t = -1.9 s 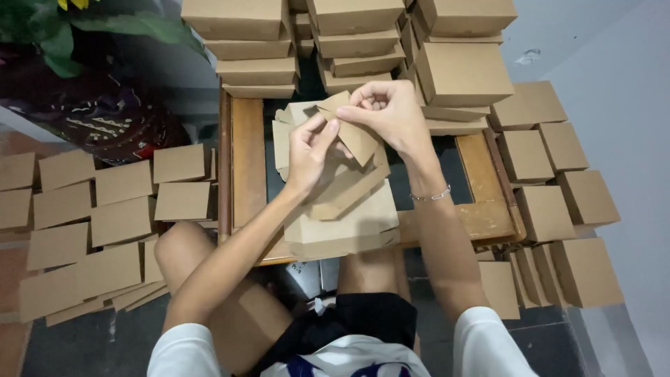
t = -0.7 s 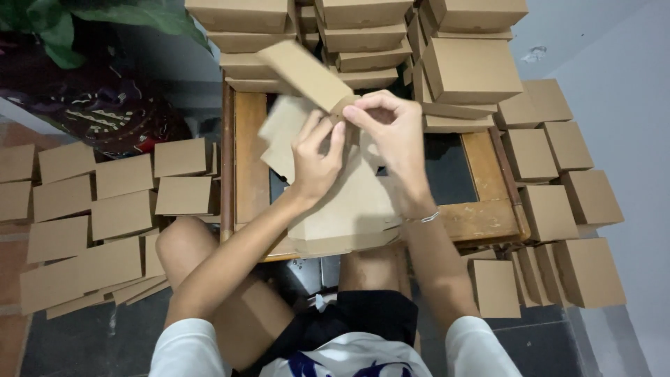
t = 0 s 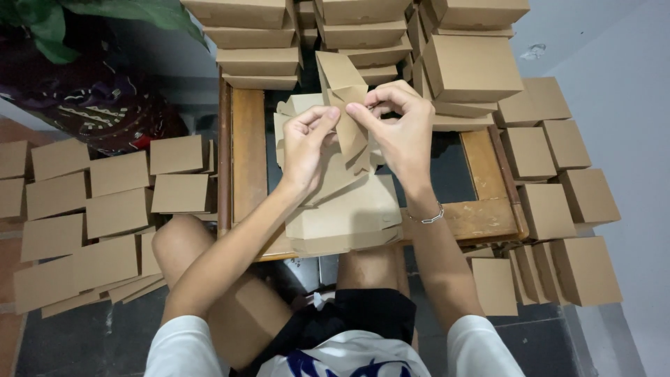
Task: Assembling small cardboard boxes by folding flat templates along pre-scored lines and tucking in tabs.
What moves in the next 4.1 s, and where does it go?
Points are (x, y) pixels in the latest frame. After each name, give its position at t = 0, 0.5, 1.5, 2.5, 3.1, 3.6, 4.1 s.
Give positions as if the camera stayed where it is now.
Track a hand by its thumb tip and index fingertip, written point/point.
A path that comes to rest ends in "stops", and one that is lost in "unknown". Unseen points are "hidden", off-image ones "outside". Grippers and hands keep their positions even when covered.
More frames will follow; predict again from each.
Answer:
brown cardboard box template: (343, 131) (343, 131) (343, 121) (312, 119) (311, 125) (310, 122) (296, 104)
left hand: (333, 112)/(340, 112) (335, 112)/(340, 115) (341, 128)/(341, 97) (340, 130)/(344, 121) (346, 138)/(349, 128) (346, 137)/(355, 130) (365, 157)/(376, 132)
right hand: (348, 105)/(363, 104) (352, 100)/(368, 103) (364, 98)/(366, 79) (355, 122)/(358, 113) (353, 127)/(358, 119) (349, 130)/(353, 122) (386, 105)/(391, 71)

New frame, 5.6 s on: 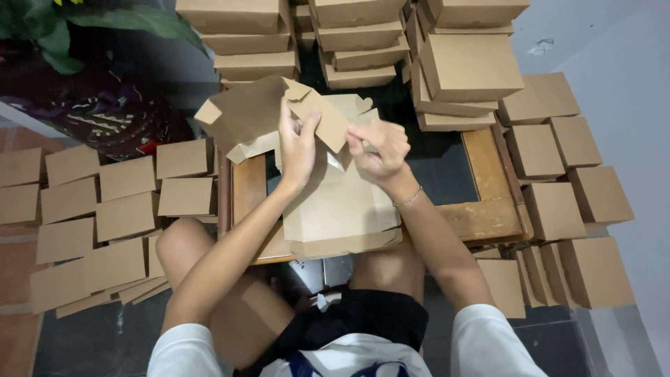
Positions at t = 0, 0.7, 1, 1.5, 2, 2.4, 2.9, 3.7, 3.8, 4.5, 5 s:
brown cardboard box template: (270, 117) (283, 124) (285, 112) (303, 113) (309, 111) (308, 114) (309, 115) (313, 113) (309, 113) (320, 124) (317, 128)
left hand: (314, 112)/(295, 85) (335, 141)/(331, 133) (335, 142)/(331, 130) (339, 116)/(343, 139) (336, 118)/(334, 121) (335, 116)/(332, 120) (334, 117)/(331, 120) (349, 127)/(338, 115) (345, 131)/(338, 113) (333, 129)/(326, 106) (335, 129)/(333, 110)
right hand: (348, 131)/(347, 126) (331, 117)/(340, 113) (334, 117)/(342, 118) (340, 109)/(352, 110) (342, 108)/(350, 111) (344, 107)/(354, 110) (347, 105)/(355, 109) (349, 100)/(358, 102) (347, 102)/(357, 104) (361, 99)/(357, 91) (349, 108)/(351, 101)

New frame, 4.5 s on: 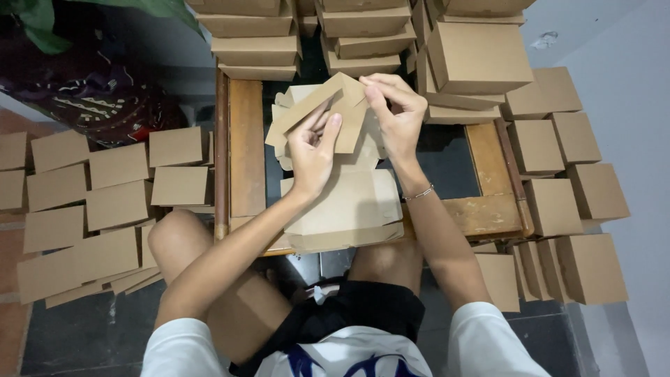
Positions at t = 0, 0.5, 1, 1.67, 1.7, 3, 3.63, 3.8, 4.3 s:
brown cardboard box template: (322, 113) (320, 118) (318, 120) (317, 100) (319, 98) (318, 104) (299, 96) stops
left hand: (336, 119)/(329, 95) (338, 119)/(336, 99) (345, 127)/(344, 119) (340, 164)/(338, 144) (338, 169)/(334, 145) (346, 129)/(344, 99) (336, 106)/(330, 127) (332, 101)/(330, 110) (325, 96)/(331, 106)
right hand: (365, 87)/(361, 79) (353, 97)/(355, 90) (348, 100)/(352, 93) (402, 74)/(368, 68) (404, 73)/(369, 67) (357, 103)/(364, 67) (343, 106)/(354, 77) (344, 99)/(344, 85) (335, 104)/(347, 92)

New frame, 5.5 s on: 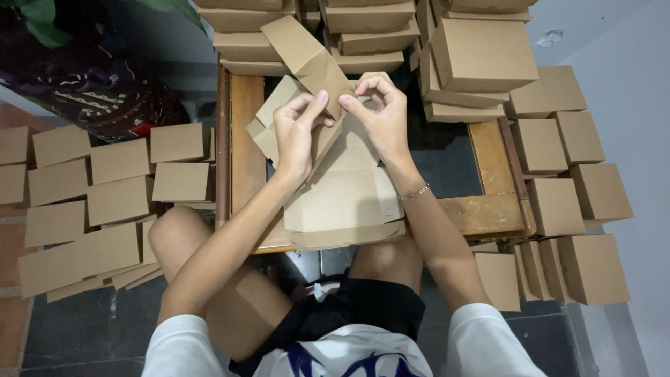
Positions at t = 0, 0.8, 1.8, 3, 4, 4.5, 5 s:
brown cardboard box template: (306, 94) (319, 106) (322, 111) (311, 90) (314, 76) (312, 79) (309, 82)
left hand: (323, 92)/(331, 107) (318, 102)/(324, 86) (339, 117)/(338, 112) (330, 107)/(331, 99) (321, 103)/(333, 107) (326, 106)/(333, 97) (336, 110)/(331, 88)
right hand: (337, 99)/(355, 97) (374, 88)/(351, 65) (362, 108)/(368, 79) (355, 102)/(349, 88) (345, 110)/(346, 91) (341, 113)/(346, 84) (339, 111)/(349, 84)

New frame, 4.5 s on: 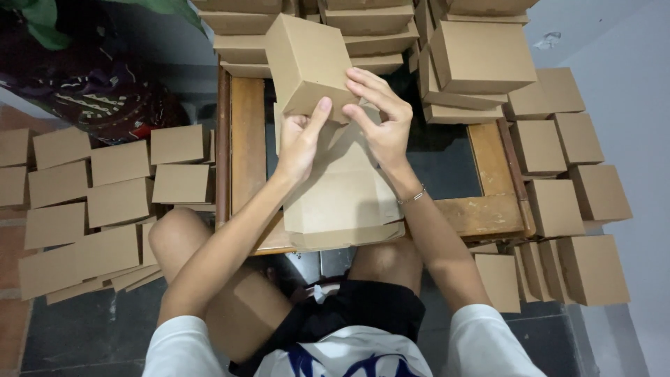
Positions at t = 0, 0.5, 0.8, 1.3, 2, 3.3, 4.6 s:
brown cardboard box template: (311, 79) (309, 82) (307, 89) (340, 96) (322, 102) (307, 116) (284, 121)
left hand: (326, 106)/(333, 97) (335, 109)/(330, 88) (354, 128)/(350, 115) (335, 133)/(342, 123) (308, 123)/(315, 116) (315, 104)/(314, 119) (330, 109)/(321, 110)
right hand: (340, 112)/(345, 83) (338, 111)/(348, 83) (386, 87)/(354, 80) (441, 83)/(388, 55) (360, 90)/(362, 65) (344, 107)/(342, 97) (336, 105)/(337, 97)

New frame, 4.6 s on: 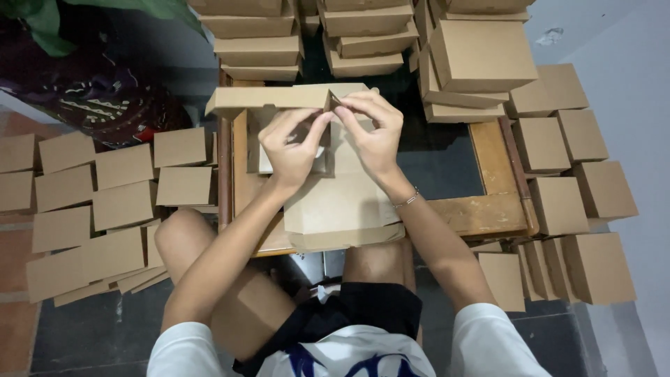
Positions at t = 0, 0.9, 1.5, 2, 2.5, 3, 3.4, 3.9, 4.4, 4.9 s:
brown cardboard box template: (285, 124) (286, 117) (285, 121) (284, 121) (285, 129) (284, 127) (281, 139) (281, 151) (283, 144) (325, 140)
left hand: (330, 111)/(322, 112) (329, 110)/(327, 103) (330, 111)/(328, 105) (326, 114)/(325, 101) (330, 120)/(327, 113) (330, 116)/(327, 109) (329, 127)/(327, 125) (327, 140)/(320, 145) (335, 139)/(334, 130) (389, 234)/(402, 226)
right hand: (337, 106)/(338, 99) (345, 102)/(344, 97) (341, 104)/(343, 99) (336, 106)/(342, 99) (337, 109)/(344, 105) (334, 113)/(340, 105) (330, 123)/(334, 122) (331, 139)/(333, 141) (333, 121)/(336, 121) (354, 105)/(354, 104)

